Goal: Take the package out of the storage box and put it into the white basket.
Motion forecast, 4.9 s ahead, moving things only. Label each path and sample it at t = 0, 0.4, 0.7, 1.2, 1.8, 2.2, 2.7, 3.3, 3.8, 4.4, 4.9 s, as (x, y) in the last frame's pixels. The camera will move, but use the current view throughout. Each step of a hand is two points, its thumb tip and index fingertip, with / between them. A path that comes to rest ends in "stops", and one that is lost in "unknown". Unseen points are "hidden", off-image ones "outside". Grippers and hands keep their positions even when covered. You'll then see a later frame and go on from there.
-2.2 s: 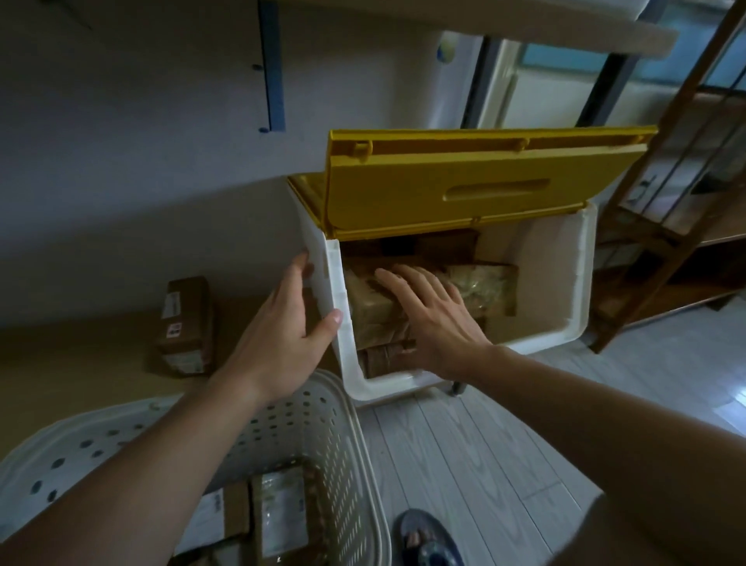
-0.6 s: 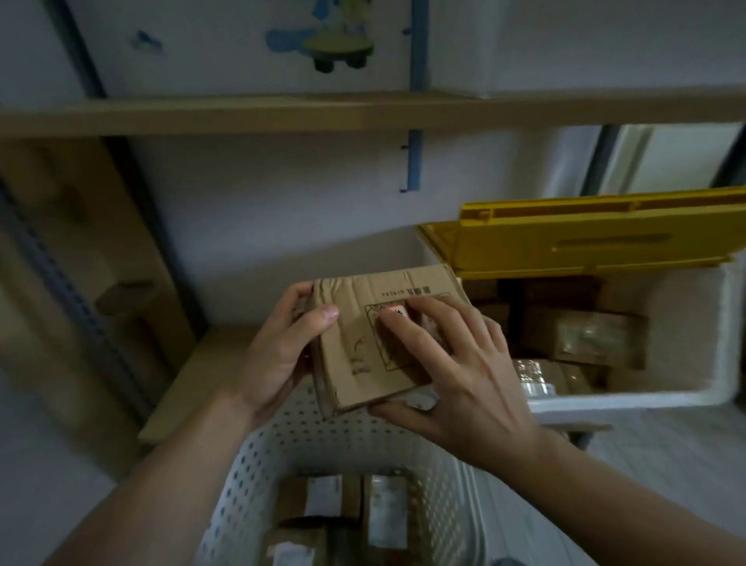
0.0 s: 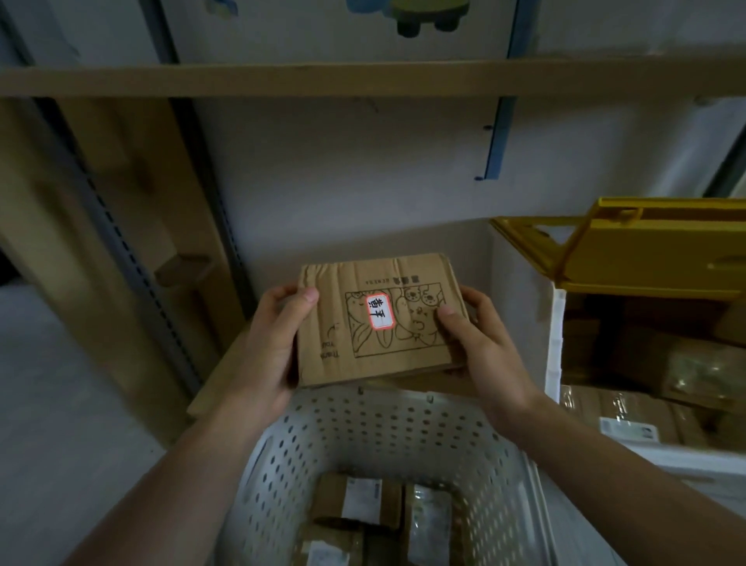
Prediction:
cardboard box with cartoon print and blue-tabbed label: (382, 319) (395, 313) (403, 323) (422, 321) (413, 313) (421, 298) (410, 302) (409, 301) (409, 291) (398, 301) (416, 323)
left hand: (321, 290)/(314, 287) (340, 291)/(333, 284) (361, 301)/(330, 272) (382, 304)/(391, 291) (422, 324)/(399, 282) (382, 303)/(355, 258) (343, 289)/(343, 279) (340, 285)/(339, 284) (368, 296)/(354, 282) (352, 288)/(342, 284) (373, 295)/(366, 281)
right hand: (442, 307)/(445, 284) (463, 298)/(461, 286) (487, 290)/(453, 296) (466, 306)/(445, 278) (433, 341)/(455, 275) (451, 321)/(500, 263) (464, 309)/(487, 275) (465, 303)/(489, 261) (468, 307)/(485, 273) (457, 307)/(467, 327) (455, 315)/(471, 316)

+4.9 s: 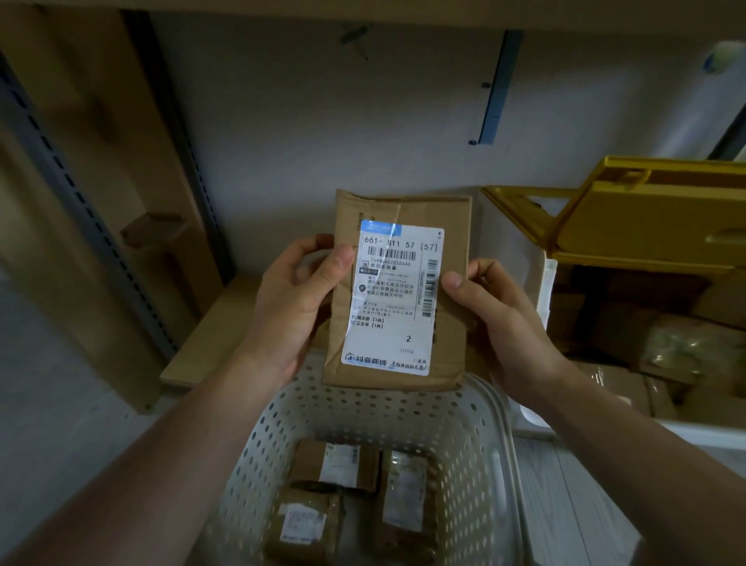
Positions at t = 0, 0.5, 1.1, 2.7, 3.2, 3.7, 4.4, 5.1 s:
cardboard box with cartoon print and blue-tabbed label: (399, 289) (406, 280) (389, 339) (359, 438) (327, 473) (331, 468) (332, 458) (338, 458)
left hand: (352, 257)/(347, 244) (366, 275)/(351, 238) (350, 349)/(331, 302) (317, 420)/(313, 409) (291, 474)/(289, 490) (301, 482)/(295, 480) (303, 440)/(292, 452) (387, 322)/(394, 301)
right hand: (441, 282)/(458, 285) (448, 268)/(460, 276) (418, 339)/(437, 330) (358, 428)/(378, 392) (341, 442)/(362, 429) (363, 434)/(378, 422) (374, 431)/(378, 429) (453, 377)/(461, 325)

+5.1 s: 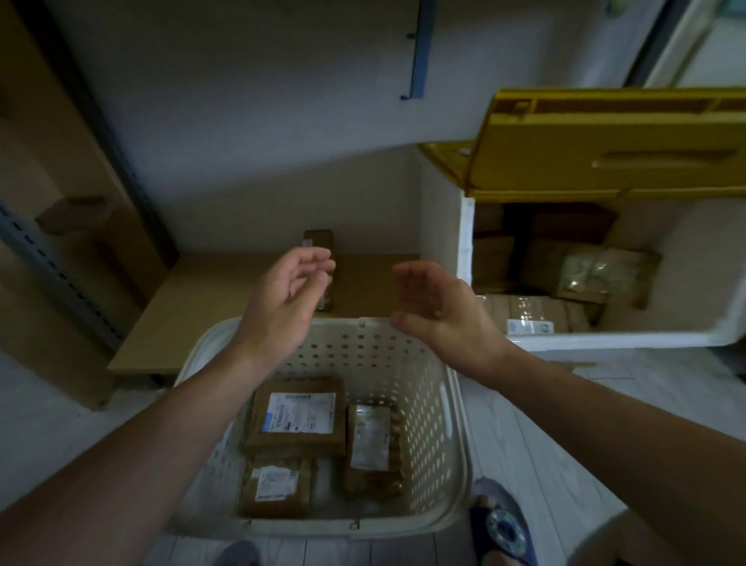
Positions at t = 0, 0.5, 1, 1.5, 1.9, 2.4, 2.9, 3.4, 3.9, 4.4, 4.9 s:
taped cardboard box with handwritten characters: (591, 274) (591, 274) (576, 276) (554, 260) (546, 274) (448, 258) (304, 242) (311, 239) (299, 238) (321, 220) (328, 224)
left hand: (322, 272)/(328, 252) (483, 273)/(458, 230) (479, 269)/(454, 233) (490, 268)/(459, 234) (487, 234)/(473, 217) (420, 206)/(434, 227) (230, 206)/(250, 207) (230, 215)/(243, 223) (237, 219)/(207, 217) (246, 202)/(260, 212) (246, 195)/(281, 203)
right hand: (388, 315)/(393, 268) (518, 288)/(520, 253) (586, 303)/(597, 240) (557, 302)/(575, 223) (560, 336)/(609, 241) (438, 332)/(469, 242) (379, 190)/(399, 160) (349, 190)/(341, 209) (366, 193)/(336, 188) (343, 180)/(319, 176) (336, 195)/(335, 185)

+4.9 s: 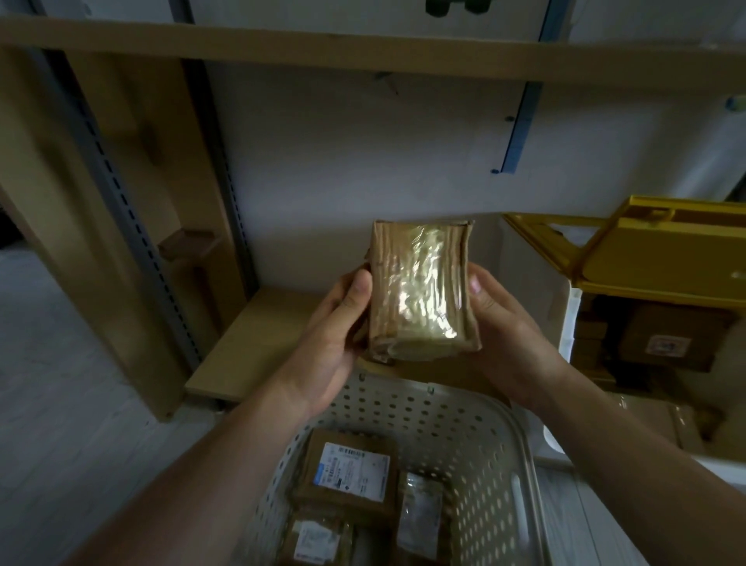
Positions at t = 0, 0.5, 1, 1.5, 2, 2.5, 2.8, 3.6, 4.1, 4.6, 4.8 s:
taped cardboard box with handwritten characters: (420, 291) (413, 291) (399, 275) (400, 267) (415, 296) (408, 297) (405, 299) (394, 297) (390, 315) (391, 408) (410, 431)
left hand: (380, 278)/(387, 273) (359, 274)/(348, 236) (344, 277)/(332, 244) (352, 285)/(344, 259) (378, 298)/(367, 292) (377, 287)/(365, 271) (377, 279)/(363, 270) (349, 285)/(346, 265) (343, 304)/(336, 282) (363, 373)/(374, 371) (387, 394)/(393, 393)
right hand: (457, 282)/(439, 261) (444, 291)/(482, 242) (448, 276)/(481, 239) (467, 279)/(483, 258) (447, 290)/(467, 232) (435, 295)/(455, 259) (440, 303)/(454, 263) (447, 289)/(448, 259) (437, 297)/(437, 282) (420, 393)/(425, 376) (420, 430)/(427, 403)

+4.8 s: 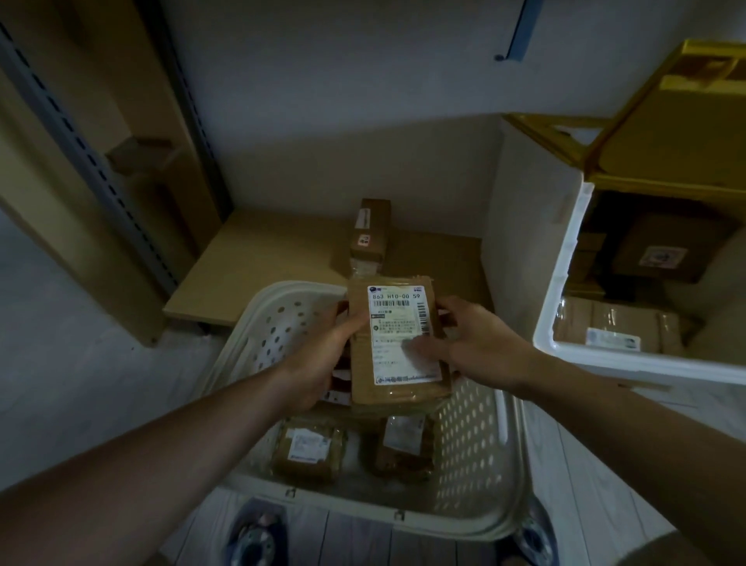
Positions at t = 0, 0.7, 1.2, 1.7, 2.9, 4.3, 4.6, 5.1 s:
taped cardboard box with handwritten characters: (396, 343) (352, 418) (306, 440) (297, 440) (283, 450) (401, 518) stops
left hand: (372, 307)/(379, 307) (321, 330)/(317, 333) (301, 370)/(304, 361) (290, 381)/(299, 379) (272, 412)/(301, 404) outside/(428, 528) (438, 549)/(450, 501) (553, 372)/(565, 353)
right hand: (406, 341)/(415, 316) (348, 444)/(340, 352) (325, 462)/(300, 395) (315, 475)/(294, 400) (283, 480)/(270, 434) (451, 431)/(437, 330) (468, 432)/(458, 329) (552, 369)/(551, 282)

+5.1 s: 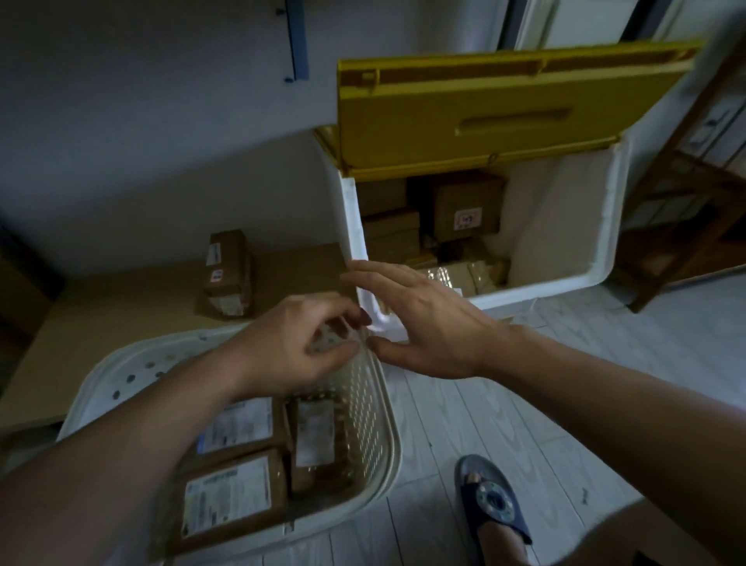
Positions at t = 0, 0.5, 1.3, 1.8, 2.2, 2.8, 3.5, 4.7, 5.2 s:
long crumpled taped cardboard box: (452, 281) (452, 281) (441, 285) (458, 271) (487, 244) (412, 203) (164, 204) (146, 227) (170, 227)
left hand: (363, 343)/(370, 323) (429, 273)/(425, 226) (422, 241)/(395, 254) (427, 215)/(419, 220) (468, 213)/(461, 204) (339, 154)/(335, 155) (14, 181)/(51, 169) (49, 201)/(115, 210) (70, 200)/(133, 191)
right hand: (364, 340)/(344, 268) (417, 277)/(415, 236) (461, 250)/(462, 254) (484, 232)/(481, 248) (547, 204)/(542, 199) (517, 167)/(512, 129) (233, 150)/(279, 113) (140, 206)/(139, 177) (185, 233)/(155, 214)

